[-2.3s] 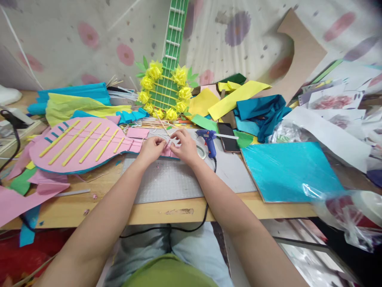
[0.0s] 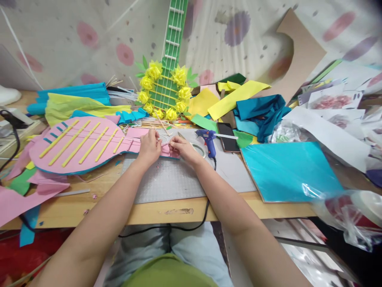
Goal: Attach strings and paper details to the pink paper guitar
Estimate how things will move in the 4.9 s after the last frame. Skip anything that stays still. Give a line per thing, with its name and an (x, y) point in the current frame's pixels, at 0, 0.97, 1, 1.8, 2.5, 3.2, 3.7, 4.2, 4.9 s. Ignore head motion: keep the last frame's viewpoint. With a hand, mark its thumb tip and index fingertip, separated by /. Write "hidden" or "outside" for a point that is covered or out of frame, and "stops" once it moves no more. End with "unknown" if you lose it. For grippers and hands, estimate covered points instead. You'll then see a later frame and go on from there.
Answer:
white-handled scissors: (198, 149) (198, 149) (198, 149) (198, 149) (198, 149) (198, 149) (187, 145) (190, 142) (187, 144)
left hand: (159, 141)/(158, 138) (170, 145)/(167, 142) (172, 146)/(168, 143) (168, 142)/(166, 148) (164, 142)/(163, 147) (170, 142)/(169, 141) (166, 139)/(166, 141) (163, 138)/(163, 138) (162, 137)/(161, 140)
right hand: (170, 143)/(172, 145) (176, 141)/(177, 143) (176, 141)/(177, 143) (172, 139)/(175, 141) (174, 143)/(174, 145) (169, 140)/(172, 142) (192, 148)/(190, 144) (190, 146)/(195, 145) (191, 155)/(196, 143)

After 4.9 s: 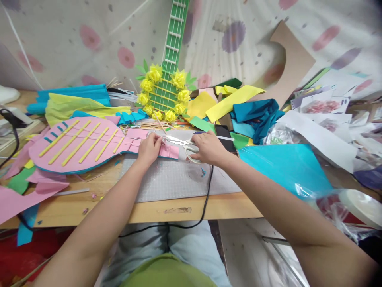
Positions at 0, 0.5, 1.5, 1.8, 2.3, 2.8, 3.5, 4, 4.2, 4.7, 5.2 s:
white-handled scissors: (186, 145) (183, 147) (188, 145) (186, 147) (188, 158) stops
thin pink rolled paper stick: (164, 140) (163, 140) (160, 142) hidden hidden hidden hidden hidden hidden hidden (153, 120)
left hand: (161, 138)/(161, 141) (161, 138)/(161, 140) (159, 136)/(158, 139) (151, 129)/(150, 138) (125, 116)/(129, 121) (179, 145)/(176, 147) (184, 148)/(181, 148) (183, 150)/(178, 150) (179, 150)/(175, 151) (178, 146)/(174, 146) (154, 118)/(151, 126)
right hand: (190, 156)/(194, 144) (187, 153)/(190, 143) (188, 148)/(194, 144) (185, 151)/(192, 146) (171, 143)/(175, 147) (175, 143)/(176, 146) (177, 145)/(180, 149) (175, 146)/(179, 151) (173, 147)/(177, 151) (171, 144)/(176, 148) (166, 148)/(165, 140)

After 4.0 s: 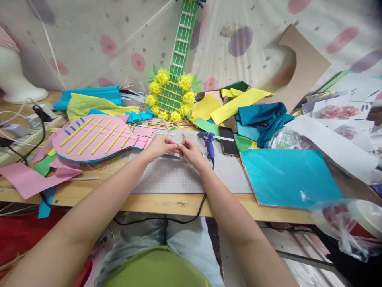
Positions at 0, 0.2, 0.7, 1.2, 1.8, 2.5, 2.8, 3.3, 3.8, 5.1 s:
thin pink rolled paper stick: hidden hidden hidden (158, 119) (157, 125) (174, 146) (175, 146) (173, 142) stops
left hand: (183, 147)/(180, 148) (180, 147)/(177, 148) (179, 143)/(176, 144) (159, 117)/(156, 124) (159, 123)/(156, 129) (172, 149)/(177, 144) (174, 148)/(178, 141) (174, 143)/(173, 136) (173, 141)/(169, 135) (172, 142)/(169, 136)
right hand: (177, 144)/(181, 148) (174, 144)/(178, 148) (173, 141)/(178, 145) (169, 145)/(169, 138) (171, 151)/(172, 142) (174, 154)/(176, 146) (175, 152)/(176, 146) (175, 150)/(175, 140) (173, 149)/(174, 137) (172, 148)/(174, 138)

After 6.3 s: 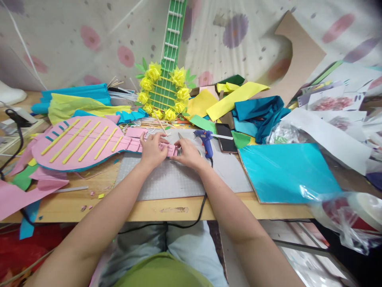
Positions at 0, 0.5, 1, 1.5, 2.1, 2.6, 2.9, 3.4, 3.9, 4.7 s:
thin pink rolled paper stick: (168, 147) (168, 149) (168, 149) (168, 148) (168, 148) (173, 147) (176, 147) stops
left hand: (165, 146)/(167, 137) (170, 156)/(171, 140) (167, 156)/(169, 140) (167, 155)/(168, 140) (168, 156)/(168, 140) (171, 145)/(170, 140) (174, 150)/(175, 142) (172, 151)/(174, 145) (172, 150)/(174, 146) (174, 152)/(175, 146)
right hand: (171, 157)/(175, 147) (171, 158)/(175, 148) (172, 157)/(174, 149) (174, 156)/(175, 148) (174, 157)/(175, 147) (174, 157)/(174, 147) (174, 157)/(175, 148) (174, 156)/(175, 147) (174, 158)/(175, 145) (179, 156)/(178, 141)

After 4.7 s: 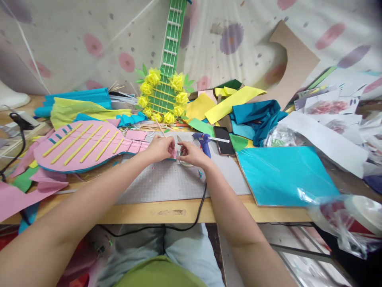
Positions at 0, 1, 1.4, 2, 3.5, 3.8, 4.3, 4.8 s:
blue hot glue gun: (204, 142) (204, 142) (204, 142) (204, 142) (204, 142) (205, 142) (206, 135) (183, 139)
thin pink rolled paper stick: (175, 149) (174, 148) (172, 145) (171, 147) (176, 145) (174, 143) (161, 139) (158, 140)
left hand: (173, 155)/(173, 149) (174, 153)/(175, 146) (174, 145)/(174, 135) (171, 142)/(170, 142) (176, 152)/(177, 143) (176, 153)/(175, 143) (165, 128)/(164, 131) (154, 127)/(159, 132)
right hand: (178, 159)/(177, 144) (181, 158)/(181, 158) (171, 144)/(174, 148) (172, 146)/(174, 150) (198, 156)/(206, 162) (198, 150)/(205, 146) (198, 138)/(195, 142) (175, 142)/(178, 152)

